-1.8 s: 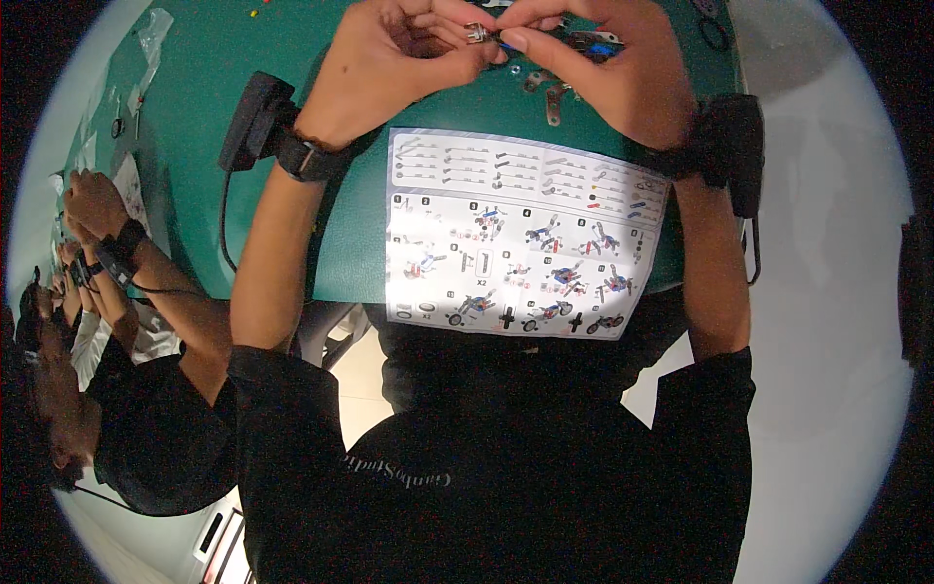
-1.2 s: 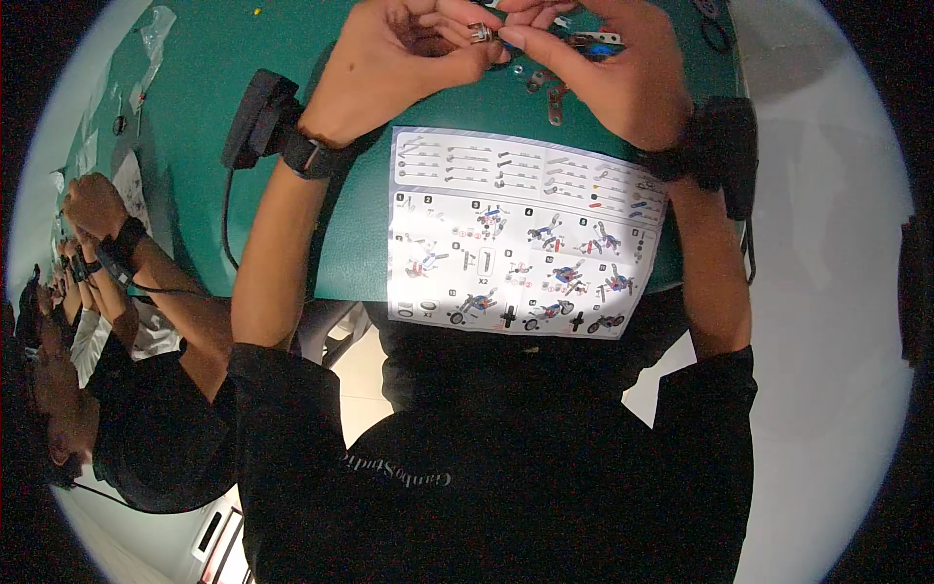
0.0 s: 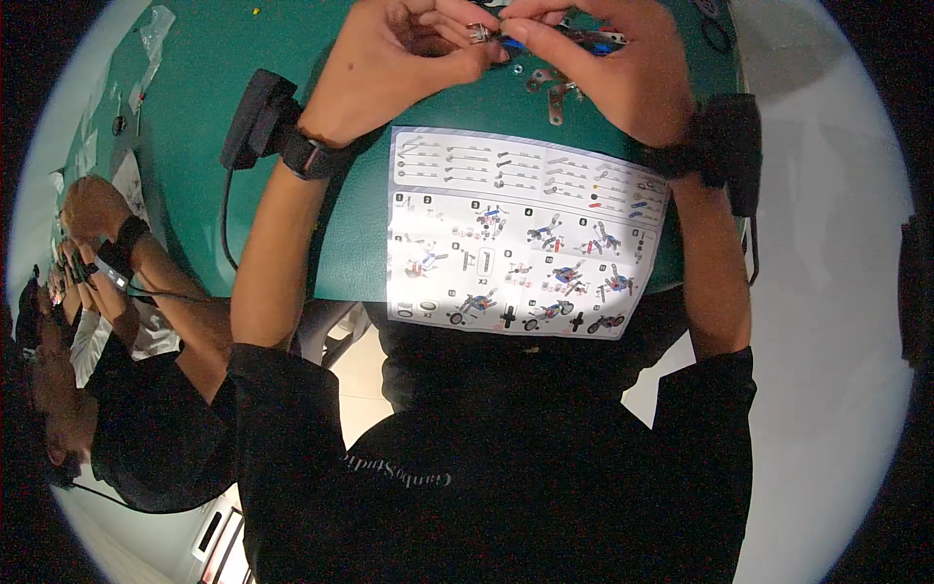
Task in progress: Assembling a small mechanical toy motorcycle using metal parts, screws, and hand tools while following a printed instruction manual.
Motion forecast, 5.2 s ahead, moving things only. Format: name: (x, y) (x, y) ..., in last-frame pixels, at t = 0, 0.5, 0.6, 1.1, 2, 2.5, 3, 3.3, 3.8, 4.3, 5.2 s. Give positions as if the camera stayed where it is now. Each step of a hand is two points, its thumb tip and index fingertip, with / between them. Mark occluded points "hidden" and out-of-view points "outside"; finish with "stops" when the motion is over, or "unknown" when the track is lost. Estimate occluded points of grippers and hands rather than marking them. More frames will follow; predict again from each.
small metal bracket assembly: (477, 32) outside outside (466, 12) (470, 32) (469, 30) (469, 28) (463, 28) (448, 34) hidden hidden
short blue perforated strip: hidden outside outside (501, 23) (503, 33) (514, 48) (520, 52) (522, 55) hidden hidden hidden
left hand: (490, 70)/(486, 44) (434, 21)/(426, 5) (438, 21)/(430, 5) (475, 43)/(474, 21) (477, 65)/(474, 45) (467, 61)/(473, 42) (468, 58)/(473, 39) (467, 50)/(469, 29) (461, 63)/(467, 36) (487, 84)/(492, 39) (491, 45)/(497, 12)
right hand: (526, 46)/(535, 25) (543, 42)/(550, 27) (541, 58)/(543, 33) (532, 52)/(533, 27) (531, 62)/(540, 41) (546, 66)/(555, 51) (545, 71)/(552, 54) (548, 65)/(555, 47) (536, 75)/(544, 48) (520, 109)/(527, 93) (534, 58)/(543, 34)

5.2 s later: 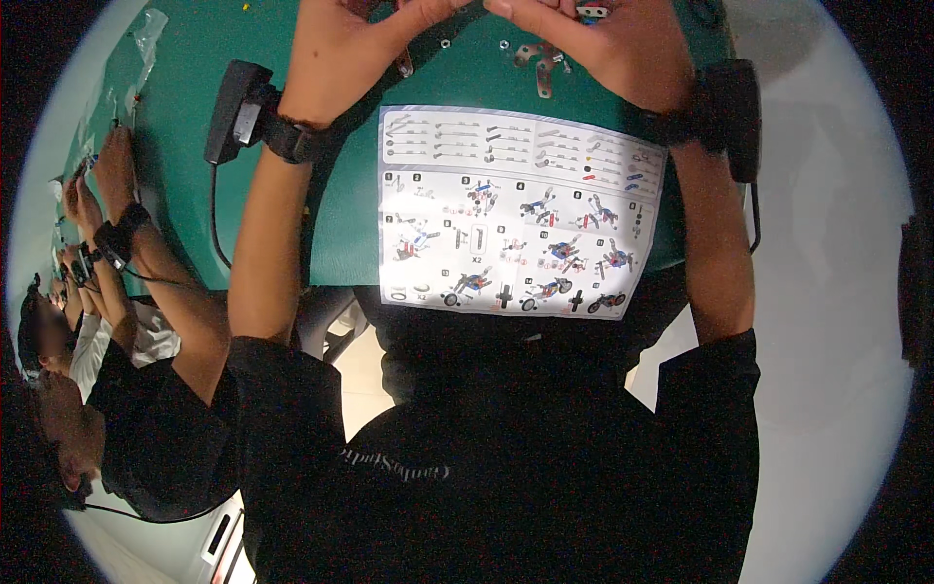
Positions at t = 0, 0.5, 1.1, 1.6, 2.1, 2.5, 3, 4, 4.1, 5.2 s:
left hand: (467, 8)/outside (467, 12)/outside (481, 15)/outside (485, 15)/outside (478, 15)/outside (480, 10)/outside (482, 15)/outside (465, 1)/outside outside outside
right hand: (509, 17)/outside (511, 12)/outside (516, 19)/outside (518, 15)/outside (517, 22)/(522, 5) (522, 16)/(525, 3) (522, 16)/(524, 2) outside outside (515, 14)/outside

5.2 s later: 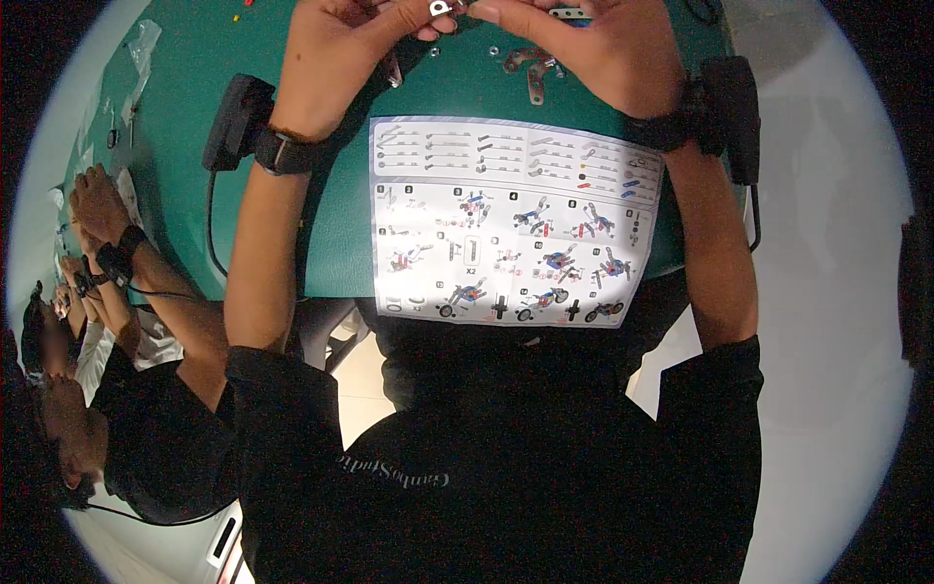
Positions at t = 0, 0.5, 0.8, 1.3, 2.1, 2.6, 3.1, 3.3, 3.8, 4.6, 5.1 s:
small metal bracket assembly: (441, 7) (442, 13) (446, 24) (446, 14) (443, 15) (454, 12) (446, 7) outside (434, 1) outside outside
left hand: (435, 8)/outside (436, 10)/(455, 3) (442, 24)/(468, 9) (442, 21)/(463, 5) (442, 15)/outside (449, 17)/(453, 3) (439, 8)/outside outside (432, 1)/outside outside (431, 10)/outside
right hand: (494, 25)/(496, 2) (487, 30)/outside (497, 20)/outside (496, 35)/(502, 15) (492, 24)/outside (497, 23)/outside (509, 12)/outside (506, 13)/outside (524, 1)/outside outside outside

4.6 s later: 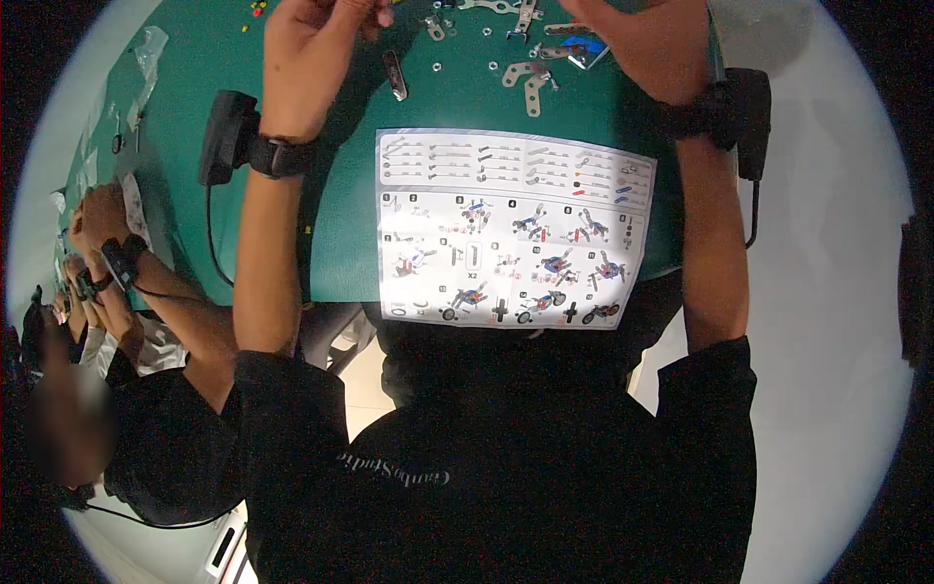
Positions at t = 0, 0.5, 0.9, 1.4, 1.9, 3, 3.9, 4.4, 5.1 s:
small metal bracket assembly: (444, 15) (447, 9) (472, 27) (473, 31) (469, 31) (464, 16) (442, 3) (452, 4) (452, 11)
left hand: outside (437, 31)/(448, 13) (455, 44)/(467, 25) (452, 43)/(464, 26) (452, 42)/(463, 30) (442, 35)/(454, 12) (419, 9)/outside (425, 17)/(448, 2) (426, 20)/(442, 17)
right hand: outside outside (515, 35)/(513, 9) (502, 45)/(504, 14) (499, 47)/(501, 21) (487, 47)/(490, 23) (541, 49)/(530, 11) (536, 57)/(535, 37) (530, 58)/(533, 37)

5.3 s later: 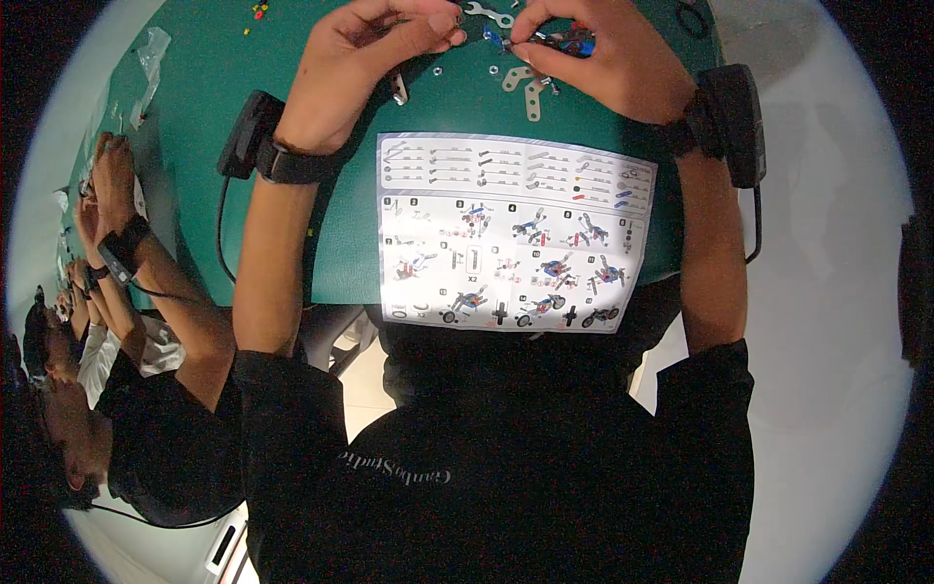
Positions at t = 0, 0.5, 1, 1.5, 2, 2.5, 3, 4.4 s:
short blue perforated strip: (493, 39) (493, 39) (493, 39) (493, 39) (493, 39) (493, 39) (493, 39) (468, 2)
partly built toy motorcycle frame: (569, 41) (569, 41) (569, 41) (569, 41) (569, 41) (569, 41) (569, 41) (560, 15)
left hand: (437, 27)/(450, 22) (447, 30)/(460, 15) (444, 41)/(456, 23) (458, 48)/(462, 12) (454, 42)/(460, 16) (440, 23)/(445, 12) (440, 23)/(447, 16) (438, 33)/(447, 12)
right hand: (535, 65)/(538, 44) (530, 63)/(536, 41) (525, 65)/(532, 41) (504, 45)/(511, 6) (496, 49)/(505, 20) (508, 53)/(522, 17) (517, 57)/(528, 46) (519, 36)/(506, 12)

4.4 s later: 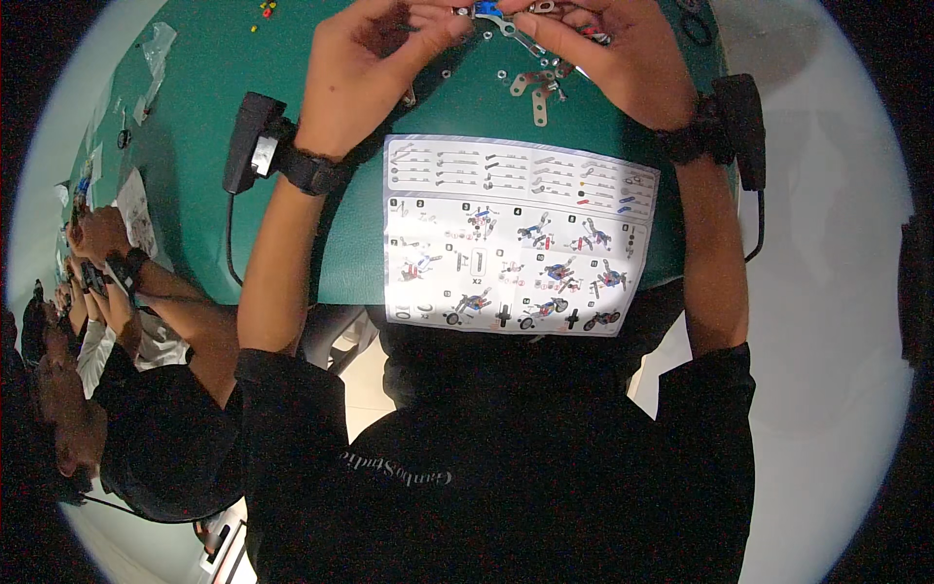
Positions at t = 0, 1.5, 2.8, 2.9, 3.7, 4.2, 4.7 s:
small metal bracket assembly: (464, 12) (475, 23) (475, 22) (477, 25) (487, 51) (476, 32) (476, 35)
short blue perforated strip: (487, 9) (488, 12) (494, 32) (495, 34) (505, 49) (495, 27) (490, 27)
left hand: (454, 38)/(463, 18) (471, 43)/(476, 24) (463, 44)/(476, 26) (465, 46)/(478, 29) (475, 68)/(494, 49) (478, 61)/(488, 31) (462, 39)/(469, 39)

